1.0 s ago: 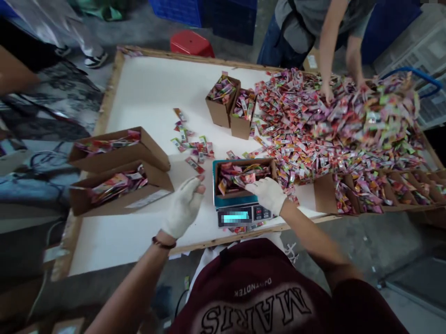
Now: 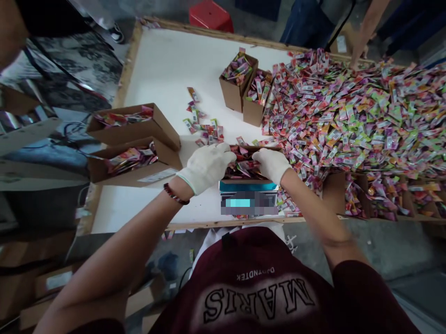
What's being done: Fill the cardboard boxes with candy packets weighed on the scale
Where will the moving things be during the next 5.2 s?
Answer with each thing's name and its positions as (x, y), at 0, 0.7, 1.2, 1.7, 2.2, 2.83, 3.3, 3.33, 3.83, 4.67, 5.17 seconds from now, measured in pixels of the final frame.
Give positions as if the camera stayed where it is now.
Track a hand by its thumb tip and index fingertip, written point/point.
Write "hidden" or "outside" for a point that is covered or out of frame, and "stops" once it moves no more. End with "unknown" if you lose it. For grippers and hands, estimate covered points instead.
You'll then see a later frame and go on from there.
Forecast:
open cardboard box of candy: (245, 164) (250, 170) (250, 170) (250, 170) (255, 172) (256, 173) (256, 172) (256, 172) (256, 172) (191, 205) (142, 182)
open cardboard box of candy: (256, 96) (256, 96) (256, 96) (256, 96) (256, 96) (256, 96) (256, 96) (256, 96) (256, 96) (252, 95) (272, 104)
left hand: (225, 159)/(230, 162) (240, 147)/(247, 136) (221, 177)/(225, 174) (218, 166)/(221, 165) (233, 162)/(238, 159) (238, 161)/(242, 159) (226, 160)/(229, 161) (226, 160)/(229, 161) (226, 160)/(230, 160) (177, 212)/(194, 210) (137, 181)/(147, 184)
right hand: (261, 164)/(255, 163) (300, 164)/(301, 147) (262, 154)/(260, 157) (334, 146)/(339, 132) (272, 160)/(267, 157) (274, 171)/(272, 173) (283, 171)/(279, 173) (283, 171)/(279, 173) (284, 171)/(279, 173) (229, 94)/(233, 88) (275, 118)/(276, 120)

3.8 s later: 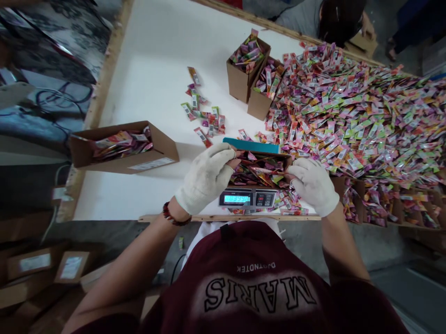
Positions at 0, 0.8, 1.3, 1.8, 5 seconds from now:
open cardboard box of candy: (259, 171) (171, 174) (115, 146) (120, 86) (120, 86)
open cardboard box of candy: (266, 87) (260, 84) (279, 96) (248, 160) (113, 144)
left hand: (238, 161)/(240, 160) (175, 208)/(193, 207) (129, 170)/(139, 174) (176, 156)/(180, 157) (124, 159)/(135, 160)
right hand: (292, 176)/(286, 177) (239, 85)/(243, 79) (287, 117)/(287, 119) (270, 179)/(262, 177) (233, 78)/(240, 78)

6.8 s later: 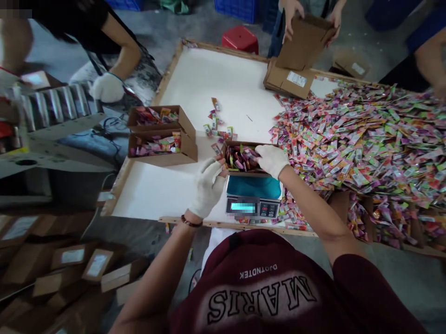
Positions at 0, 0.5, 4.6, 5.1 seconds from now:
open cardboard box of candy: (249, 159) (179, 161) stops
left hand: (225, 171)/(227, 163) (245, 154)/(247, 152) (255, 166)/(252, 163) (287, 148)/(290, 140)
right hand: (256, 158)/(257, 156) (273, 153)/(267, 150) unknown

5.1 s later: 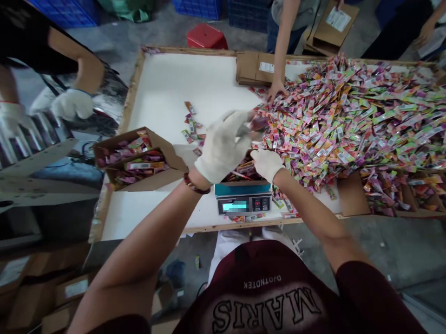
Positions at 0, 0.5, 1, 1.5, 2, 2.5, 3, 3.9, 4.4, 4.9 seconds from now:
left hand: (252, 135)/(254, 126) (195, 179)/(195, 174) (191, 197)/(190, 192) (203, 198)/(203, 193) (209, 195)/(210, 190) (211, 192)/(212, 187) (228, 179)/(230, 179) (243, 171)/(243, 170) (241, 175)/(240, 172) (248, 159)/(246, 159)
right hand: (255, 161)/(252, 159) (314, 143)/(315, 130) (269, 164)/(264, 166) (261, 164)/(255, 163) unknown

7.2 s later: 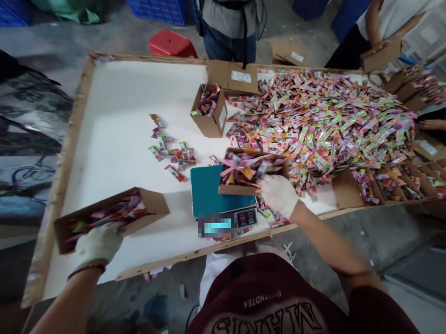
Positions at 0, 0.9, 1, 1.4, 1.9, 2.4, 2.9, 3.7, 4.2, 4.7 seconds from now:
open cardboard box of candy: (111, 218) (107, 210) stops
open cardboard box of candy: (252, 173) (205, 195) (205, 195) (205, 195) (205, 195) (213, 193) (221, 189) (182, 219) (97, 231) (72, 196)
open cardboard box of candy: (210, 109) (210, 109) (210, 109) (210, 109) (210, 109) (210, 109) (210, 109) (201, 108) (210, 112) (224, 176)
handful of candy packets: hidden hidden (201, 182) (206, 182) (301, 146) hidden hidden hidden hidden hidden
left hand: (122, 228)/(123, 230) (201, 197)/(188, 177) (199, 196)/(196, 182) (182, 196)/(191, 193) (279, 151)/(281, 126) (185, 193)/(187, 187) (196, 190)/(202, 187) (182, 242)/(197, 238) (94, 244)/(115, 239) (118, 196)/(119, 197)
right hand: (259, 190)/(259, 189) (210, 189)/(206, 172) (210, 188)/(205, 173) (223, 175)/(218, 177) (317, 151)/(323, 120) (240, 177)/(233, 172) (272, 168)/(271, 171) (189, 122)/(193, 115) (201, 117)/(209, 115) (244, 185)/(238, 189)

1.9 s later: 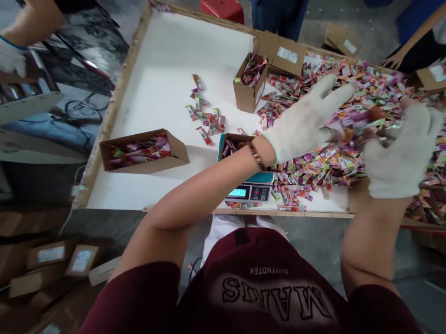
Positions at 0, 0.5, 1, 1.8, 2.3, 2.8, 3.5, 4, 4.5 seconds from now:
open cardboard box of candy: (244, 151) (248, 154) (259, 152) (212, 172) (136, 165) (128, 127) (139, 134) stops
open cardboard box of candy: (250, 82) (250, 82) (250, 82) (246, 77) (250, 85) (252, 147) stops
left hand: (333, 123)/(341, 100) (228, 145)/(229, 141) (239, 144)/(242, 145) (209, 191)/(221, 192) (134, 174)/(148, 176) (162, 138)/(162, 140) (215, 146)/(226, 135) (224, 153)/(227, 145) (218, 164)/(218, 157)
right hand: (366, 136)/(387, 103) (272, 149)/(264, 144) (308, 145)/(306, 149) (234, 87)/(239, 81) (243, 87)/(250, 87) (271, 159)/(264, 161) (271, 149)/(270, 141) (291, 166)/(293, 157) (298, 183)/(297, 176)

